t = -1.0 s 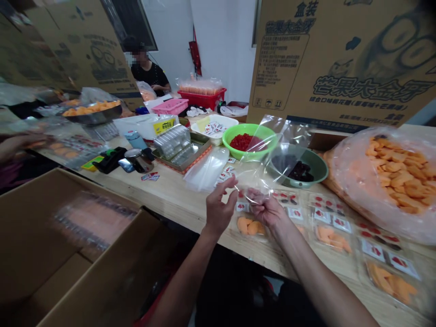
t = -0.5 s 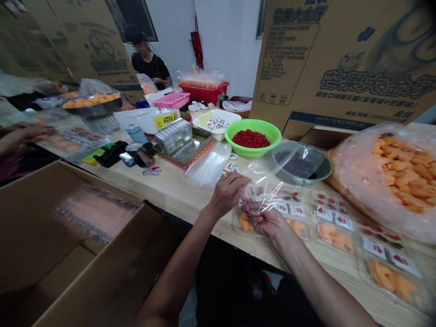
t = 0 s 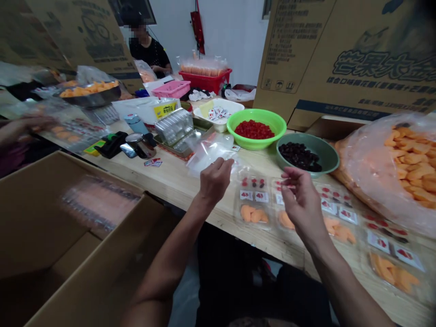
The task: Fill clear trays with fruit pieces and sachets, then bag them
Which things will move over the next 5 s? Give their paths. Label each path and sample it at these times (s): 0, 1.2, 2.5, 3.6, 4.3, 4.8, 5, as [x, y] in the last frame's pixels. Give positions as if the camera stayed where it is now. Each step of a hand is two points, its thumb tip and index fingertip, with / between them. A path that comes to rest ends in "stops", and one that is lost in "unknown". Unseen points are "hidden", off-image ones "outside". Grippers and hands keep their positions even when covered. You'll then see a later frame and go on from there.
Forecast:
clear plastic bag: [228, 159] [237, 146] [229, 181] [237, 184] [238, 178] [233, 178] [238, 178]
clear tray of fruit and sachets: [253, 201] [253, 201] [251, 199] [266, 234] [259, 215] [269, 235] [263, 226]
left hand: [232, 166]/[235, 165] [225, 170]/[235, 170] [233, 207]/[241, 198] [233, 193]/[243, 176] [227, 198]/[242, 180] [220, 191]/[235, 172] [226, 193]/[242, 175]

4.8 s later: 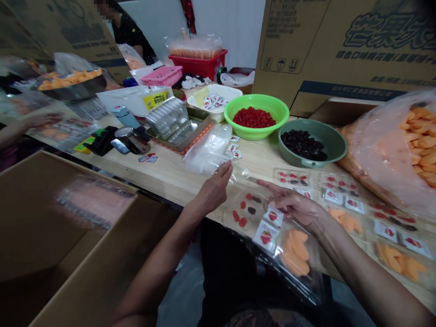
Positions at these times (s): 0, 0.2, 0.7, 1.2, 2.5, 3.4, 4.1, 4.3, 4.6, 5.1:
clear plastic bag: [233, 173] [238, 172] [238, 168] [239, 167] [235, 170] [219, 152] [235, 168] [235, 168] [228, 162] [236, 166]
clear tray of fruit and sachets: [272, 232] [267, 222] [263, 207] [276, 230] [254, 202] [258, 209] [266, 212] [265, 211] [263, 206] [272, 216]
left hand: [219, 186]/[235, 166] [226, 189]/[243, 170] [228, 193]/[245, 175] [223, 198]/[250, 177] [227, 188]/[236, 172] [209, 172]/[220, 158] [222, 196]/[245, 177] [224, 195]/[247, 177] [221, 189]/[241, 170] [221, 195]/[249, 178]
right hand: [272, 207]/[257, 183] [272, 204]/[260, 179] [270, 193]/[260, 176] [279, 206]/[262, 179] [261, 189]/[256, 172] [258, 187]/[254, 178] [265, 190]/[257, 171] [264, 188]/[256, 173] [266, 185]/[260, 170] [267, 190]/[259, 170]

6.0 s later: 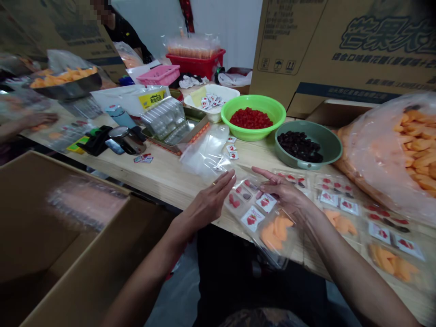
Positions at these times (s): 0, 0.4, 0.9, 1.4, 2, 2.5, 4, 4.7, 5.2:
clear plastic bag: [221, 165] [216, 160] [226, 158] [223, 161] [229, 167] [227, 167] [221, 165] [212, 167] [197, 175]
clear tray of fruit and sachets: [262, 215] [271, 217] [260, 220] [261, 224] [267, 216] [263, 212] [259, 210] [254, 206] [242, 195]
left hand: [219, 195]/[239, 178] [211, 185]/[226, 161] [223, 177]/[247, 164] [216, 177]/[231, 159] [221, 187]/[241, 170] [219, 194]/[241, 175] [230, 196]/[236, 179] [217, 194]/[232, 182] [227, 185]/[226, 182]
right hand: [259, 189]/[252, 170] [264, 193]/[254, 172] [251, 196]/[247, 169] [258, 194]/[250, 171] [264, 191]/[254, 172] [264, 189]/[257, 172] [258, 188]/[251, 173] [254, 187]/[250, 175] [247, 179]/[245, 167]

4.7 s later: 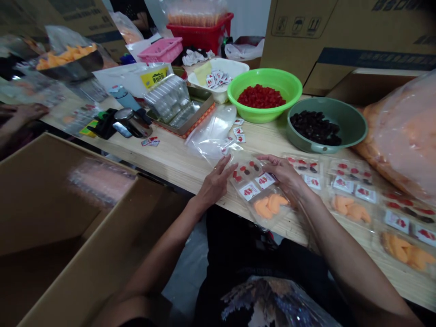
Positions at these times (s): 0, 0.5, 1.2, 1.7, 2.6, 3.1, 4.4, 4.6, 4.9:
clear plastic bag: [217, 150] [201, 158] [211, 145] [221, 144] [240, 159] [237, 156] [236, 157] [236, 155] [240, 157]
clear tray of fruit and sachets: [260, 190] [247, 178] [255, 178] [261, 214] [261, 194] [261, 197] [256, 194] [258, 191] [257, 187]
left hand: [222, 177]/[237, 165] [232, 168]/[231, 165] [217, 158]/[221, 156] [222, 159]/[232, 151] [232, 174]/[237, 158] [223, 171]/[235, 157] [223, 174]/[235, 159] [221, 175]/[236, 158] [221, 172]/[234, 153]
right hand: [260, 171]/[256, 158] [253, 163]/[251, 151] [262, 169]/[258, 158] [262, 190]/[249, 167] [264, 179]/[254, 162] [262, 180]/[257, 163] [261, 177]/[257, 158] [262, 176]/[257, 157] [263, 172]/[259, 154]

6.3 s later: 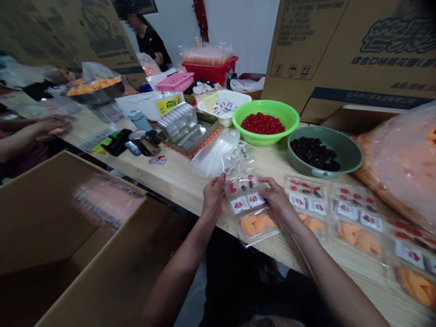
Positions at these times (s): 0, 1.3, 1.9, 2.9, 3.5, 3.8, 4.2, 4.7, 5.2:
clear plastic bag: [244, 182] [250, 186] [250, 197] [251, 193] [253, 198] [237, 186] [165, 163] [165, 170] [165, 170]
clear tray of fruit and sachets: [249, 207] [252, 196] [250, 198] [251, 190] [254, 196] [239, 185] [165, 163] [163, 169] [163, 169]
clear tray of fruit and sachets: [306, 205] [306, 205] [306, 205] [306, 205] [306, 205] [306, 205] [306, 205] [307, 203] [271, 193]
left hand: [224, 175]/[225, 177] [251, 191]/[251, 191] [258, 221]/[237, 189] [246, 227]/[248, 209] [246, 203]/[258, 208] [235, 202]/[241, 202] [175, 171]/[177, 171] [212, 175]/[211, 173] [234, 183]/[228, 172]
right hand: [258, 191]/[258, 182] [266, 185]/[271, 176] [252, 189]/[248, 184] [262, 224]/[253, 218] [268, 218]/[252, 211] [257, 221]/[237, 217] [271, 221]/[257, 209] [306, 211]/[307, 195] [270, 199]/[270, 182]

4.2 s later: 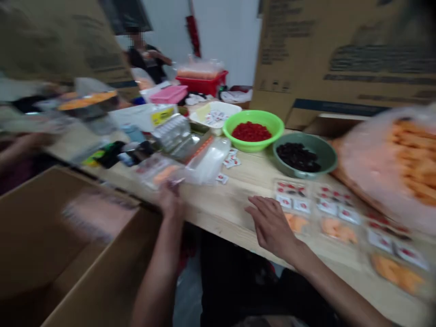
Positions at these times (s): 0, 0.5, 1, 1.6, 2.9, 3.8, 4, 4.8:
clear tray of fruit and sachets: [293, 205] [290, 203] [261, 195] [270, 195] [270, 195] [270, 195] [266, 194] [280, 219]
clear plastic bag: hidden hidden [210, 167] [209, 167] [215, 168] [215, 169] [237, 176] [227, 170]
small white and red sachet: [222, 179] [222, 179] [222, 179] [242, 166] [248, 158] stops
left hand: [169, 179]/[170, 179] [205, 181]/[204, 179] [226, 188]/[220, 177] [210, 194]/[218, 183] [220, 187]/[224, 185] [223, 193]/[231, 188] [242, 198]/[248, 192] [232, 195]/[239, 187]
right hand: [259, 221]/[246, 210] [292, 210]/[292, 195] [260, 201]/[260, 185] [237, 182]/[236, 177] [239, 189]/[235, 186] [290, 187]/[291, 183] [278, 187]/[278, 185] [278, 201]/[268, 188]

